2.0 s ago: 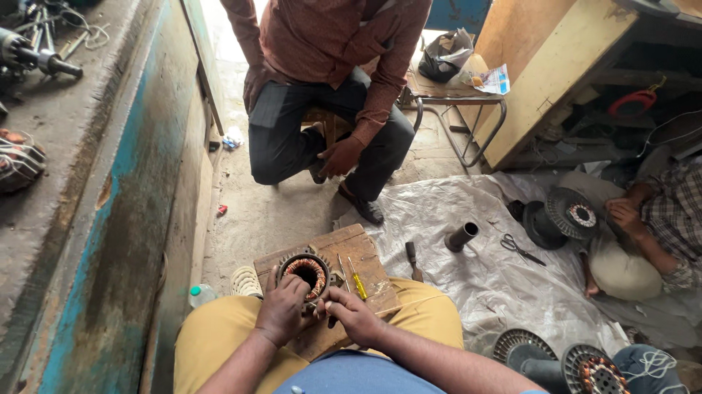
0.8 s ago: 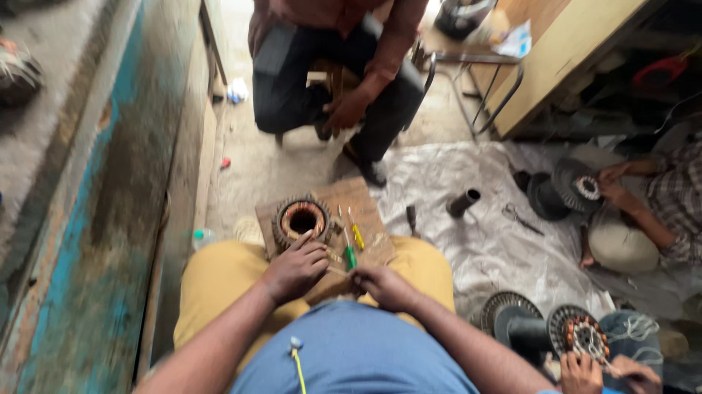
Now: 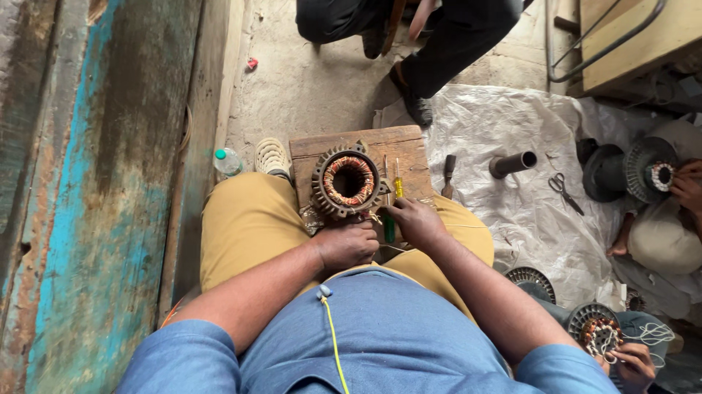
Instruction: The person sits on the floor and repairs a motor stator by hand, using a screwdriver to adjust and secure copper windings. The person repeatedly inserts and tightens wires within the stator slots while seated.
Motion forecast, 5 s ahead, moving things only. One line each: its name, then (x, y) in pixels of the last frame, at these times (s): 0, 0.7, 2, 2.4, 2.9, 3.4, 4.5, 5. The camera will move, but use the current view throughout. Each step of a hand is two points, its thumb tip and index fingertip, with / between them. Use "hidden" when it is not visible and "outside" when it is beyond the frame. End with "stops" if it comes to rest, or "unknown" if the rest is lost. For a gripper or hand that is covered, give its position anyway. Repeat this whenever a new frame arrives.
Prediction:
green-handled screwdriver: (388, 219) (396, 238) (381, 212) (391, 200) (426, 198) (431, 238) (432, 280) (438, 219)
white binding string: (386, 247) (386, 248) (403, 248) (403, 248) (409, 247) (411, 255) (395, 264) (391, 266)
left hand: (370, 260)/(364, 254) (368, 259)/(364, 250) (366, 259)/(364, 253) (368, 256)/(367, 251) (369, 253)/(366, 247) (387, 264)/(381, 258) (361, 258)/(351, 259) (355, 253)/(349, 254)
right hand: (397, 227)/(383, 208) (407, 243)/(393, 231) (415, 220)/(414, 211) (418, 215)/(417, 207) (449, 224)/(441, 217) (448, 271)/(434, 255) (462, 322)/(440, 286) (445, 271)/(430, 244)

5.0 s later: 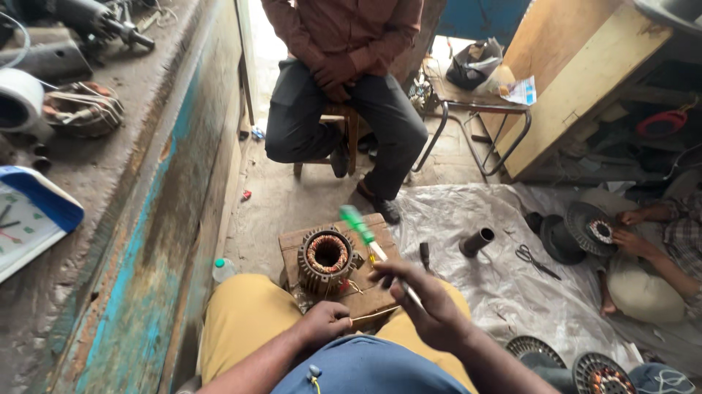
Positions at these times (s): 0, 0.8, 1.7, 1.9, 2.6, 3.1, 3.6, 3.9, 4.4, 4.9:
green-handled screwdriver: (370, 240) (356, 237) (396, 292) (389, 298) (364, 275) (372, 264) stops
white binding string: (373, 315) (361, 310) (371, 310) (364, 307) (352, 316) (373, 309) (376, 312) (371, 314) (368, 318) (361, 326)
left hand: (349, 322)/(344, 325) (342, 316)/(338, 318) (344, 320)/(340, 319) (339, 322)/(334, 321) (347, 322)/(338, 327) (364, 319)/(359, 320) (357, 322)/(354, 324) (356, 323)/(355, 325) (348, 321)/(345, 321) (341, 334)/(341, 326)
right hand: (396, 288)/(383, 272) (377, 294)/(368, 280) (404, 310)/(399, 306) (399, 312)/(394, 307) (364, 313)/(365, 302) (379, 308)/(375, 287) (389, 313)/(386, 307) (385, 313)/(387, 310) (388, 323)/(391, 318) (384, 328)/(389, 323)

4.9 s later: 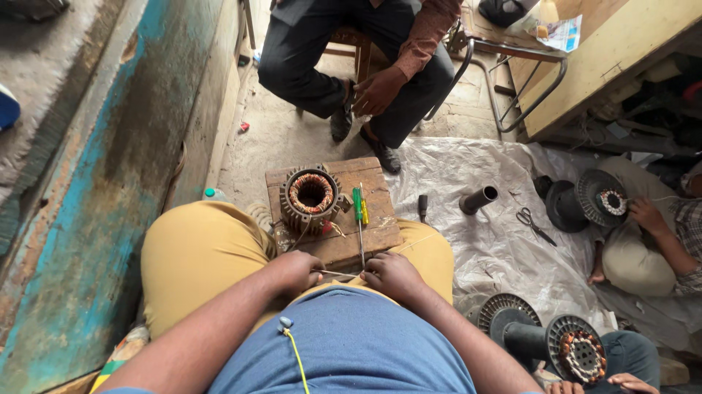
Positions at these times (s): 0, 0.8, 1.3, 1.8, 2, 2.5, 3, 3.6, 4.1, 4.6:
white binding string: (341, 274) (337, 223) (347, 208) (391, 233) (394, 239) (387, 243) (367, 244) (359, 251) (378, 245) (351, 225)
left hand: (320, 280)/(321, 272) (286, 195)/(323, 221) (314, 204)/(329, 217) (383, 235)/(391, 214) (378, 251)/(378, 254) (366, 256)/(358, 266) (346, 253)/(343, 250) (338, 263)/(338, 256) (336, 239)/(331, 227) (337, 226)/(332, 221)
right hand: (364, 278)/(369, 274) (358, 188)/(361, 181) (369, 185)/(373, 184) (396, 250)/(400, 244) (391, 261)/(395, 255) (395, 255)/(404, 254) (386, 243)/(392, 237) (375, 245)/(382, 238) (402, 209)/(412, 208) (364, 226)/(363, 169)

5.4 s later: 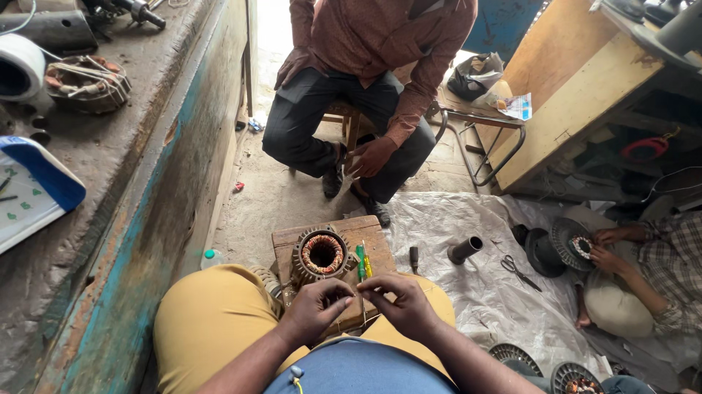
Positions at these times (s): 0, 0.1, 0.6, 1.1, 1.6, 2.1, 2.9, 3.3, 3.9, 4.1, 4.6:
white binding string: (358, 293) (353, 291) (355, 290) (379, 306) (375, 311) (346, 304) (373, 247) (371, 243) (369, 239) (367, 238) (365, 248)
left hand: (351, 302)/(351, 296) (347, 300)/(348, 294) (344, 295)/(342, 291) (341, 310)/(334, 307) (342, 294)/(345, 304) (326, 300)/(323, 310) (325, 298)/(307, 313) (324, 296)/(301, 309) (316, 284)/(292, 295) stops
right hand: (365, 296)/(360, 288) (365, 298)/(360, 291) (370, 301)/(368, 294) (400, 279)/(399, 274) (384, 279)/(385, 274) (353, 258)/(353, 253) (334, 252)/(327, 240) (332, 254)/(326, 240) (333, 258)/(326, 243) (328, 256)/(324, 240) (323, 265)/(324, 251)

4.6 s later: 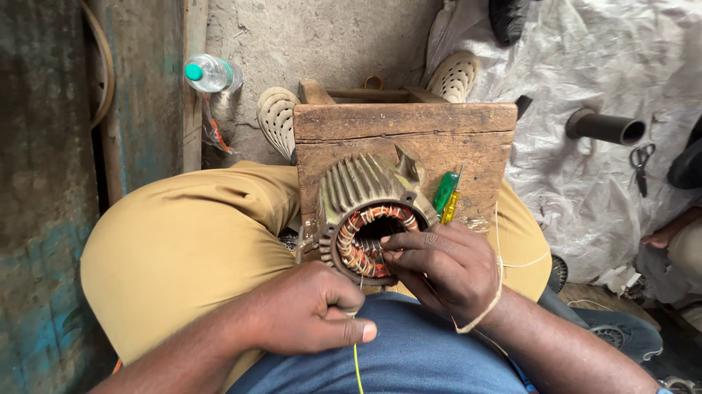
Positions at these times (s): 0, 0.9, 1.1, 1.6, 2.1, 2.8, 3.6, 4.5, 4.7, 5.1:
white binding string: (489, 306) (450, 358) (447, 351) (449, 352) (444, 326) (464, 345) (442, 330) (460, 333) (447, 327) (430, 315)
left hand: (372, 336)/(318, 316) (361, 335)/(353, 340) (363, 330)/(358, 333) (357, 340)/(357, 337) (349, 326)/(323, 311) (331, 319)/(318, 310) (331, 318)/(320, 305) (333, 318)/(321, 306) (345, 324)/(315, 311) (353, 335)/(325, 313)
right hand: (389, 268)/(401, 257) (391, 291)/(399, 293) (389, 286)/(398, 291) (397, 284)/(408, 289) (397, 279)/(401, 277) (400, 293)/(398, 281) (384, 284)/(383, 273) (392, 296)/(395, 287) (386, 284)/(386, 275) (383, 267)/(380, 254)

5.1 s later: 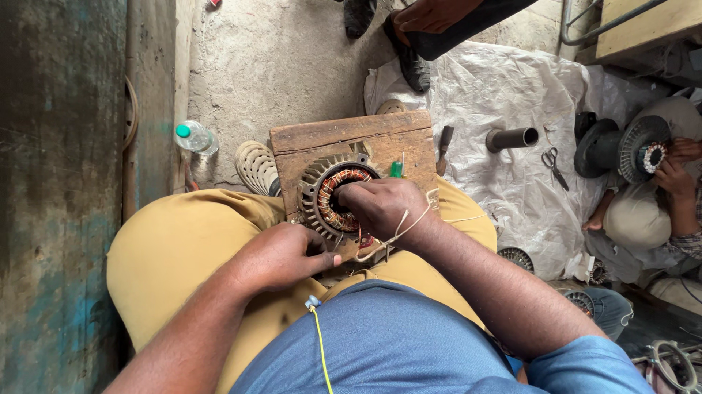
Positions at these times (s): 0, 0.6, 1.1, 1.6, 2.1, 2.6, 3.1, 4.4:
white binding string: (395, 238) (413, 247) (438, 261) (426, 257) (435, 261) (452, 285) (466, 299) (484, 293)
left hand: (340, 264)/(316, 264) (333, 211)/(321, 217) (357, 223)/(357, 207) (360, 220)/(350, 214) (366, 203)/(361, 194) (370, 192)/(360, 183) (368, 193)/(367, 187) (387, 220)/(379, 213)
right hand: (353, 211)/(347, 198) (363, 214)/(365, 208) (382, 222)/(390, 218) (383, 233)/(388, 230) (399, 232)/(406, 230) (405, 253)/(416, 256) (415, 264)/(426, 270) (416, 254)/(422, 237)

